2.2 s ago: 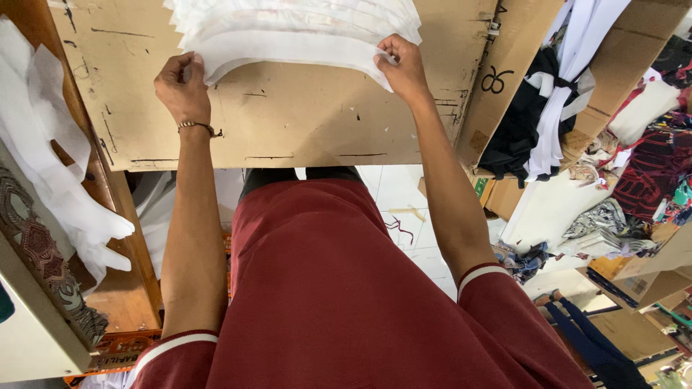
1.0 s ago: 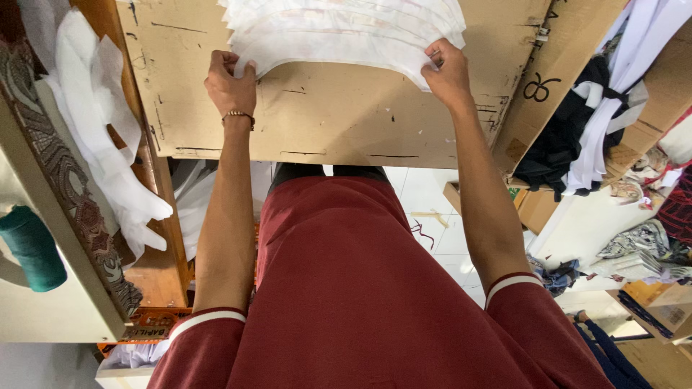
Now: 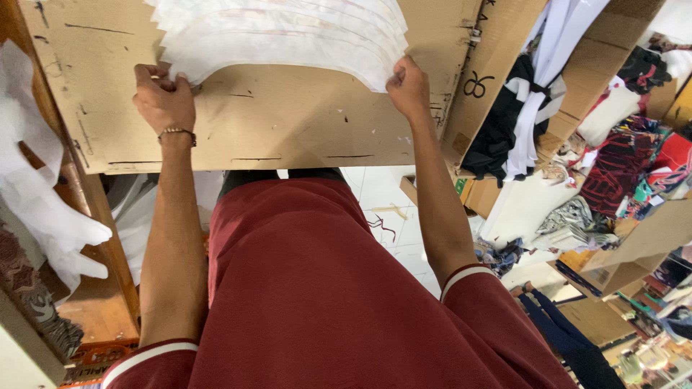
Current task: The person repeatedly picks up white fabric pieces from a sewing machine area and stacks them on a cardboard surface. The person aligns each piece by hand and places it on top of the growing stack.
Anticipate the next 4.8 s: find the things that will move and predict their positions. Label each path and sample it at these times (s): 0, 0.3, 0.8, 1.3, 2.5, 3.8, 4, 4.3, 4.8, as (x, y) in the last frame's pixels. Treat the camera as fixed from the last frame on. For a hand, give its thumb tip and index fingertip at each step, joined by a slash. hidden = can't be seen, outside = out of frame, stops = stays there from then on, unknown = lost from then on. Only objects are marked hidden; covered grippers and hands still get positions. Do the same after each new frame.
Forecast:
off-white curved fabric piece: hidden hidden hidden outside hidden (259, 70) (268, 58) (274, 43) (280, 49)
left hand: (179, 77)/(164, 74) (172, 75)/(148, 74) (174, 73)/(150, 60) outside outside (126, 42)/(125, 46) (161, 44)/(158, 49) (180, 39)/(175, 38) (189, 51)/(186, 48)
right hand: (392, 81)/(397, 73) (387, 86)/(395, 79) (357, 92)/(362, 82) (349, 144)/(355, 139) outside (360, 100)/(358, 97) (362, 78)/(363, 79) (369, 65)/(371, 67) (367, 74)/(367, 72)

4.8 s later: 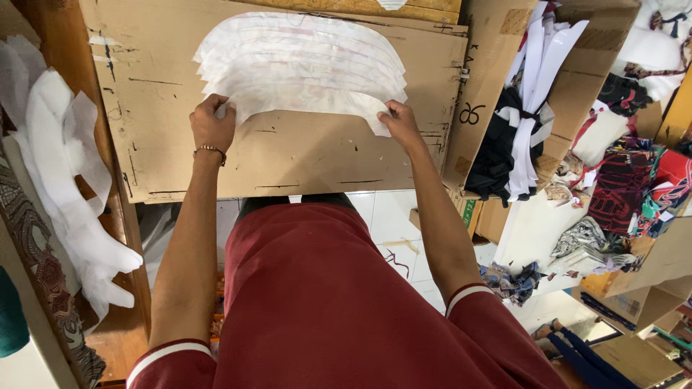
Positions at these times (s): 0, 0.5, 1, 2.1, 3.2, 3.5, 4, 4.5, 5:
off-white curved fabric piece: (306, 99) (299, 96) (293, 93) (293, 93) (293, 93) (293, 93) hidden hidden hidden
translucent white curved strip: hidden hidden hidden outside (279, 191) (329, 134) (310, 80) stops
left hand: (231, 104)/(227, 102) (220, 115)/(210, 110) (211, 130)/(197, 129) (3, 191)/outside (215, 203)/(202, 203) (240, 147)/(236, 148) (232, 83)/(227, 80) (233, 82)/(230, 80) (225, 88)/(209, 77)
right hand: (378, 115)/(378, 113) (383, 116)/(386, 112) (393, 121)/(396, 112) (212, 162)/(209, 152) (349, 181)/(354, 183) (389, 135)/(392, 134) (370, 93)/(373, 93) (371, 90)/(374, 88) (378, 106)/(382, 94)

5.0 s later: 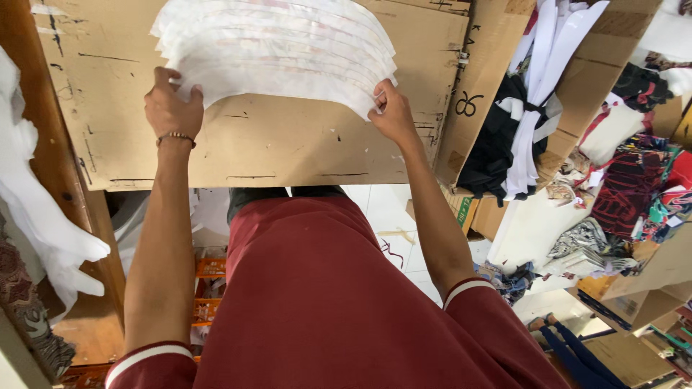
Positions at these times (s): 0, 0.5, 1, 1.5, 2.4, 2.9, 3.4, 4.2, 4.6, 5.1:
translucent white curved strip: (285, 83) (276, 78) (282, 79) (274, 102) (274, 102) (274, 102) (274, 102) (274, 102) (274, 102) hidden
off-white curved fabric piece: outside outside outside outside outside outside outside (273, 146) (291, 143) (307, 94)
left hand: (196, 90)/(177, 77) (183, 96)/(162, 89) (185, 92)/(162, 92) (132, 78)/(112, 74) outside outside (406, 59)/(443, 10) (144, 109)/(140, 96) (191, 137)/(189, 134) (209, 98)/(209, 93)
right hand: (372, 109)/(377, 96) (375, 101)/(377, 95) (379, 106)/(385, 101) (420, 136)/(428, 133) (337, 216)/(344, 213) (346, 177)/(353, 176) (393, 108)/outside (370, 209)/(365, 202) (379, 170)/(374, 160) (382, 117)/(381, 110)

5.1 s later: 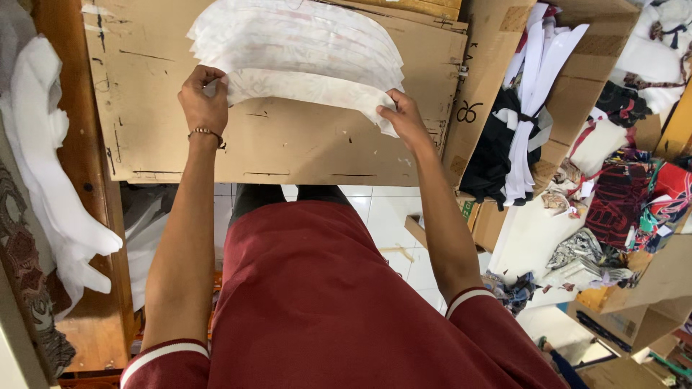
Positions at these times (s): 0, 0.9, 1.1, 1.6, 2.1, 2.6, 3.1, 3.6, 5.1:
translucent white curved strip: hidden hidden hidden hidden hidden hidden (33, 157) (46, 145) outside
left hand: (221, 82)/(221, 77) (230, 103)/(220, 89) (230, 104)/(220, 91) (225, 104)/(216, 92) (215, 110)/(201, 102) (168, 130)/(147, 128) (64, 235)/(57, 247) (59, 238)/(64, 242) outside
right hand: (377, 109)/(376, 103) (392, 122)/(398, 112) (397, 132)/(402, 123) (397, 137)/(401, 129) (396, 137)/(400, 132) (408, 160)/(413, 158) (381, 189)/(384, 187) (303, 155)/(307, 151) outside

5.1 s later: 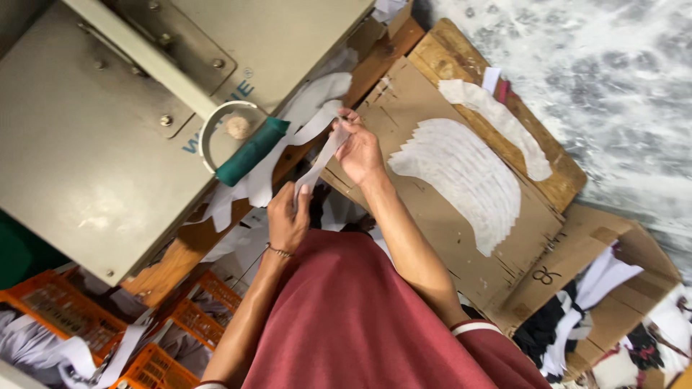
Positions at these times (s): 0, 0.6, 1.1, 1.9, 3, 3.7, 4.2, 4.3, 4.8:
translucent white curved strip: (338, 132) (503, 155) (542, 199) (556, 202) (611, 236) (682, 264) (595, 239) (580, 232) (525, 195)
translucent white curved strip: (308, 130) (315, 143) (301, 128) (298, 118) hidden hidden hidden hidden hidden
left hand: (307, 187)/(298, 200) (291, 172)/(283, 151) (274, 164)/(268, 148) (301, 133)/(293, 115) (522, 220)/(510, 213) (582, 248)/(573, 239) (503, 207)/(487, 205) (486, 202)/(472, 200) (449, 162)/(444, 160)
right hand: (347, 124)/(344, 110) (515, 153)/(519, 144) (541, 198)/(543, 193) (533, 202)/(534, 196) (529, 229)/(544, 202) (573, 254)/(566, 235) (549, 252)/(539, 253) (545, 247)/(538, 250) (525, 217)/(523, 221)

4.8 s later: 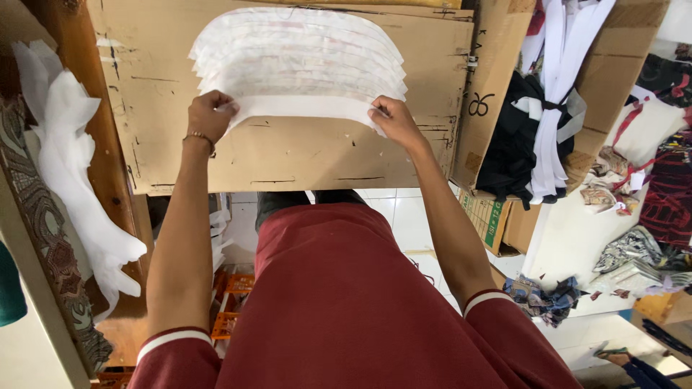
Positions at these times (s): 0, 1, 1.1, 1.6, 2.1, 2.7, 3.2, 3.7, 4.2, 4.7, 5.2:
translucent white curved strip: (303, 106) (301, 94) (301, 93) (310, 89) (315, 93) (303, 90) stops
left hand: (235, 105)/(231, 105) (226, 109)/(219, 99) (225, 110)/(217, 100) (220, 111)/(208, 99) (217, 115)/(210, 107) (237, 123)/(224, 107) (227, 119)/(214, 118) (241, 111)/(230, 112) (232, 114)/(228, 116) (250, 119)/(236, 114) (318, 129)/(307, 102)
right hand: (369, 111)/(373, 116) (375, 104)/(379, 101) (377, 104)/(381, 101) (397, 111)/(401, 104) (400, 123)/(404, 116) (400, 120)/(404, 115) (408, 120)/(411, 114) (395, 138)/(398, 133) (391, 138)/(393, 133) (391, 139)/(394, 123) (366, 140)/(359, 107)

